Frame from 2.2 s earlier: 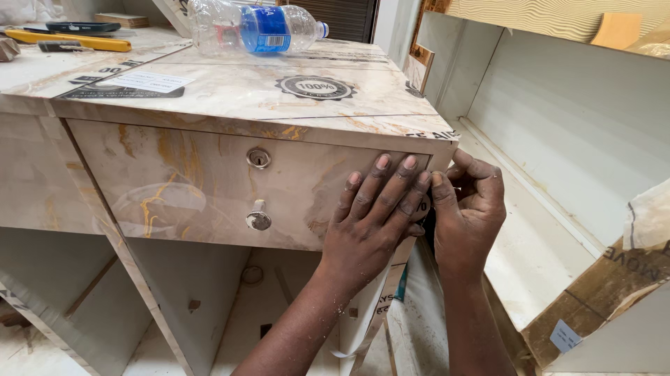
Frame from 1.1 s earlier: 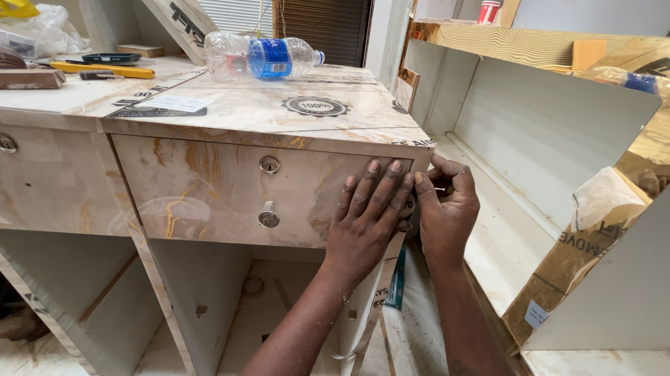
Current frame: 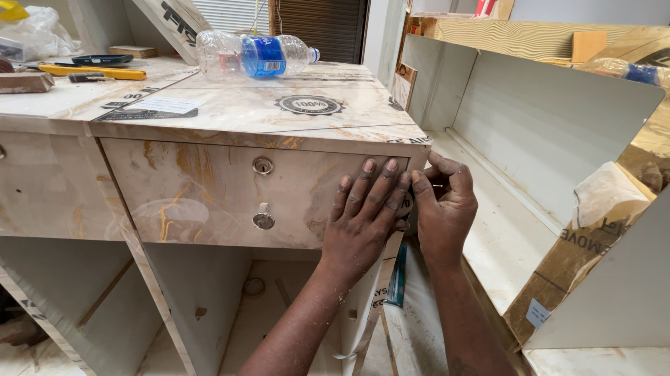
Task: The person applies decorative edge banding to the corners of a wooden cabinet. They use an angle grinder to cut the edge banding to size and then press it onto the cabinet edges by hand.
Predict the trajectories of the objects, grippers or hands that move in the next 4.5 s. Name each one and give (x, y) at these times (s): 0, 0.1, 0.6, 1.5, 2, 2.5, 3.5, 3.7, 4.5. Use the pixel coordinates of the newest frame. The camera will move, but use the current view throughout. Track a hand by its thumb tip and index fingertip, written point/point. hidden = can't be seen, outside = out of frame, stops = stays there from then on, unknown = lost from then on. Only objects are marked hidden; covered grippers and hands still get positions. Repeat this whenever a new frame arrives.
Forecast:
printed edge banding strip: (378, 272) (379, 271) (379, 270) (372, 280) outside outside outside outside outside
left hand: (406, 218)/(404, 175) (406, 218)/(404, 175) (407, 219)/(407, 175) (402, 225)/(395, 182) outside outside outside outside outside

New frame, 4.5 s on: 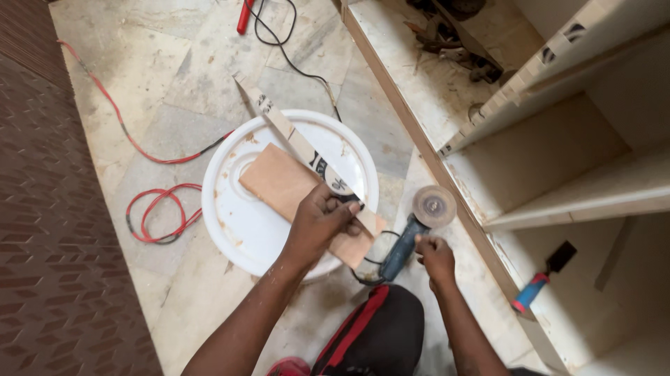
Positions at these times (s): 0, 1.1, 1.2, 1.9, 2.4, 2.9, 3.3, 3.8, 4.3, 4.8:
printed edge banding strip: (296, 143) (307, 173) (342, 182) (371, 221) (377, 201) (337, 115) (348, 116) stops
blue angle grinder: (416, 230) (464, 232) (461, 236) (476, 248) (479, 248) (493, 302) (470, 296) (456, 288) stops
left hand: (356, 205)/(358, 195) (353, 245)/(355, 230) (375, 273)/(372, 252) (411, 324)/(409, 268) (406, 304)/(405, 265) (390, 192)/(391, 171) (396, 186)/(389, 186) (398, 192)/(384, 197) stops
right hand: (417, 234)/(420, 236) (480, 236)/(456, 213) (474, 243)/(462, 217) (513, 261)/(461, 222) (487, 266)/(460, 230) (507, 307)/(482, 275) (476, 302)/(463, 276) (458, 295)/(450, 272) (454, 292)/(441, 273) (453, 291)/(444, 270)

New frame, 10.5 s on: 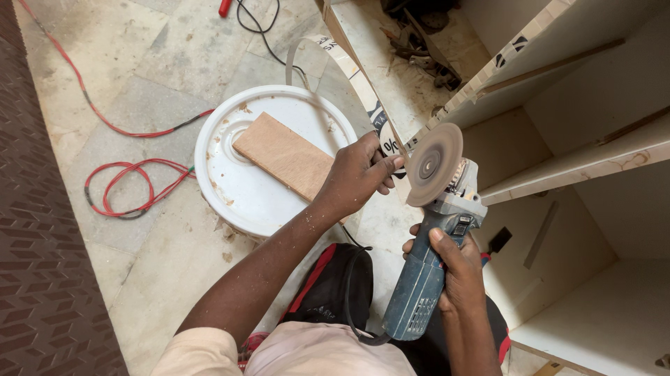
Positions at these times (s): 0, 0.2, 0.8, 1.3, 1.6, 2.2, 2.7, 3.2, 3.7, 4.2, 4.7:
printed edge banding strip: (359, 82) (360, 82) (362, 81) (352, 78) (357, 77) (346, 79) (344, 80) (324, 79) (340, 59) (342, 28) (351, 32)
blue angle grinder: (435, 230) (435, 229) (434, 227) (447, 228) (442, 229) (447, 229) (446, 228) (478, 229) (480, 231) (450, 248) (442, 245)
left hand: (401, 156)/(383, 164) (401, 157)/(383, 165) (403, 158)/(383, 165) (397, 153)/(379, 161) (399, 153)/(384, 160) (394, 149)/(382, 156) (391, 148)/(386, 151) (370, 142)/(372, 134) (381, 133)/(379, 131) (361, 122)/(359, 123) (366, 131)/(358, 136)
right hand: (434, 232)/(430, 218) (434, 232)/(428, 220) (434, 230)/(429, 221) (453, 229)/(437, 222) (445, 229)/(430, 222) (478, 231)/(441, 217) (444, 235)/(437, 221) (480, 242)/(463, 212) (477, 249)/(467, 215) (447, 280)/(448, 235) (440, 281)/(442, 232)

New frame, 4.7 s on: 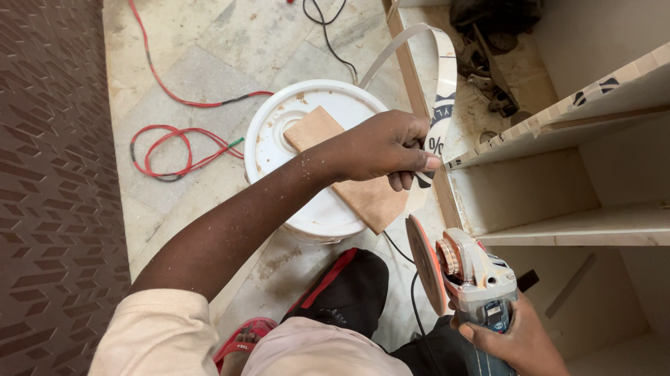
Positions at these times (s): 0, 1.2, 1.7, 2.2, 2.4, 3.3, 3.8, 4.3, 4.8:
printed edge banding strip: (446, 68) (445, 64) (444, 65) (443, 66) (443, 67) (379, 82) (322, 102) (302, 110) (306, 116)
blue angle grinder: (473, 292) (478, 292) (478, 291) (477, 291) (477, 291) (472, 286) (431, 249) (420, 235) (418, 239)
left hand: (436, 163)/(424, 165) (444, 158)/(429, 160) (443, 160)/(428, 162) (441, 160)/(426, 163) (442, 162)/(426, 164) (402, 150)/(402, 148) (380, 153)/(376, 144) (364, 150)/(356, 150) (369, 155)/(358, 155)
right hand: (466, 328)/(474, 279) (465, 330)/(466, 297) (464, 329)/(466, 294) (465, 329)/(468, 297) (464, 330)/(468, 299) (476, 287)/(450, 274) (423, 258)/(414, 256) (413, 243)/(411, 242) (417, 252)/(417, 255)

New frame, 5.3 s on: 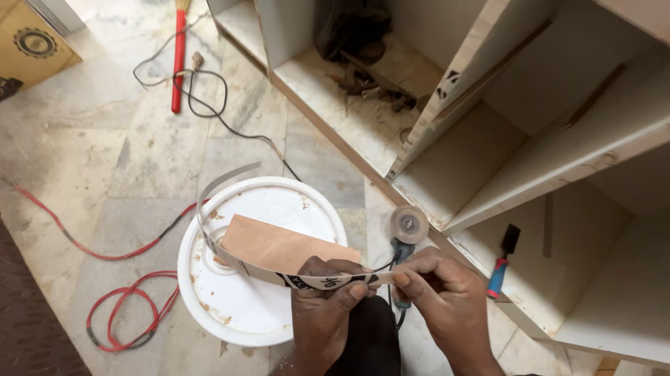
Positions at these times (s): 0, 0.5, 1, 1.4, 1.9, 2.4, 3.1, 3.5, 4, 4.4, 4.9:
printed edge banding strip: (256, 272) (308, 348) outside outside outside outside outside outside outside outside outside
left hand: (358, 284)/(342, 280) (448, 356)/(426, 344) outside outside outside outside unknown
right hand: (399, 273)/(396, 272) (525, 364)/(506, 330) outside unknown

